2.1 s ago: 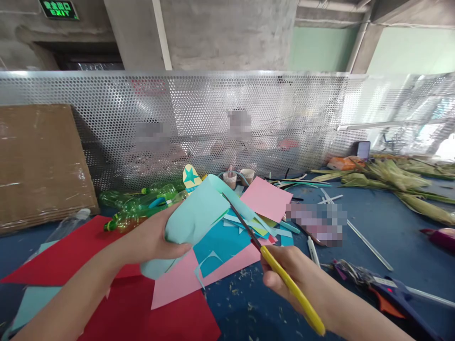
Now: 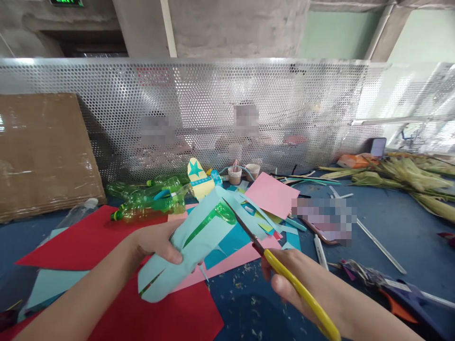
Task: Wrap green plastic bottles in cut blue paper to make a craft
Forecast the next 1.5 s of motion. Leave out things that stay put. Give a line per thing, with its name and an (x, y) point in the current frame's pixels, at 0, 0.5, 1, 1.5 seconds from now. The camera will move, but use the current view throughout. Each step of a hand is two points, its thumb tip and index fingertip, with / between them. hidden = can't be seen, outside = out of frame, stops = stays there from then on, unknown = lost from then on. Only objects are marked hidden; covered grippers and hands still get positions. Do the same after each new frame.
green plastic bottle wrapped in light blue paper: (188, 243) (183, 247) (184, 254) (179, 256)
scissors with yellow and red handles: (267, 254) (268, 255) (266, 258) (270, 262)
left hand: (181, 265)/(203, 252) (170, 267)/(203, 251) (161, 273)/(220, 258) (150, 280)/(220, 261)
right hand: (271, 279)/(273, 288) (274, 290)/(284, 290) (273, 297)/(271, 289) (278, 310)/(285, 292)

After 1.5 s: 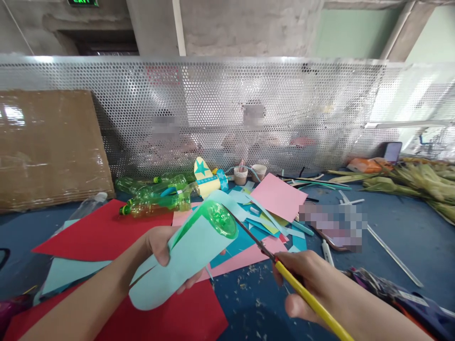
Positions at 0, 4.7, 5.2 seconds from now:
green plastic bottle wrapped in light blue paper: (186, 252) hidden (210, 290)
scissors with yellow and red handles: (277, 264) (317, 298) (302, 253)
right hand: (287, 313)/(291, 296) outside/(317, 291) (286, 273)/(295, 259)

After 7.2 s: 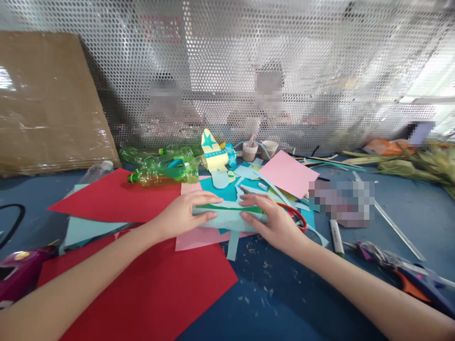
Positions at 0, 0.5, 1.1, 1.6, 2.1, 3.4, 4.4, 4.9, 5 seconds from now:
green plastic bottle wrapped in light blue paper: (226, 215) (228, 217) (227, 217) (224, 214) (217, 216) (233, 214) (229, 214) stops
left hand: (219, 213)/(224, 202) (216, 211)/(225, 208) (218, 213)/(225, 213) (210, 214)/(210, 209) (199, 211)/(198, 206) (237, 209)/(238, 202) (238, 208)/(236, 210) stops
right hand: (244, 213)/(240, 207) (246, 214)/(238, 209) (248, 216)/(236, 214) (248, 216)/(237, 212) (248, 217)/(234, 212) (258, 210)/(256, 205) (253, 210)/(250, 205) stops

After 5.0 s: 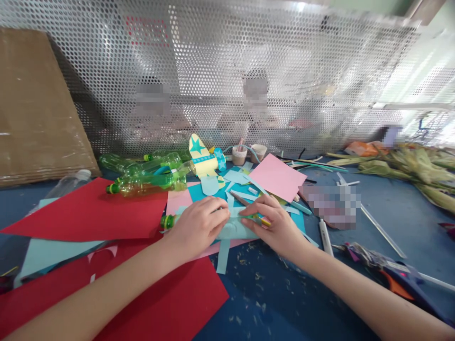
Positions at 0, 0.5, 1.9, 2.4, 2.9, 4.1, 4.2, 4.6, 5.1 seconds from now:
green plastic bottle wrapped in light blue paper: (219, 224) (219, 224) (218, 221) (215, 225) (216, 224) (221, 214) (222, 215) (229, 210) (248, 179)
left hand: (229, 217)/(229, 222) (230, 215)/(225, 223) (229, 217)/(224, 217) (226, 224)/(227, 213) (228, 228)/(227, 218) (203, 219)/(211, 196) (205, 218)/(213, 196) (205, 215)/(216, 192) (218, 191)/(202, 170)

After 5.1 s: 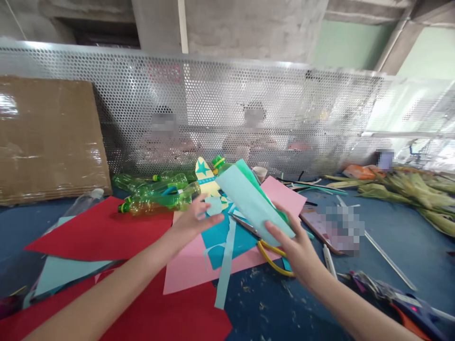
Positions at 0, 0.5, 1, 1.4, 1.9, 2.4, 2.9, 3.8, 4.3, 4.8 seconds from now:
green plastic bottle wrapped in light blue paper: (252, 202) (224, 237) (240, 247) (238, 247) (232, 258) (236, 261) (239, 263) (216, 233) (222, 240) (227, 229)
left hand: (225, 212)/(210, 191) (228, 228)/(233, 218) (252, 266)/(254, 233) (252, 267)/(247, 222) (246, 248)/(240, 230) (246, 282)/(257, 243) (240, 297)/(268, 270) (233, 222)/(220, 215) (224, 218)/(226, 221) (226, 209)/(228, 208)
right hand: (264, 223)/(266, 205) (242, 266)/(237, 240) (253, 256)/(252, 246) (256, 237)/(256, 244) (254, 232)/(254, 237) (257, 247)/(257, 238) (264, 265)/(259, 264) (246, 253)/(235, 241) (246, 251)/(237, 248) (250, 248)/(241, 230)

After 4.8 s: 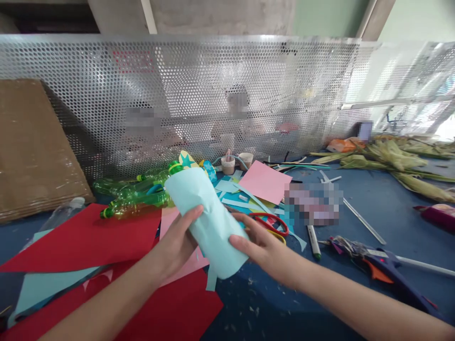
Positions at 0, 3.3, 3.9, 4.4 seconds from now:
green plastic bottle wrapped in light blue paper: (208, 220) (217, 258) (214, 258) (214, 257)
dark blue hot glue gun: (380, 261) (390, 279) (333, 278) (329, 266)
left hand: (205, 201)/(210, 200) (235, 258)/(238, 250) (236, 258)/(237, 260) (232, 248)/(236, 262)
right hand: (228, 235)/(225, 218) (330, 281)/(318, 283) (302, 289)/(293, 281) (295, 276)/(290, 269)

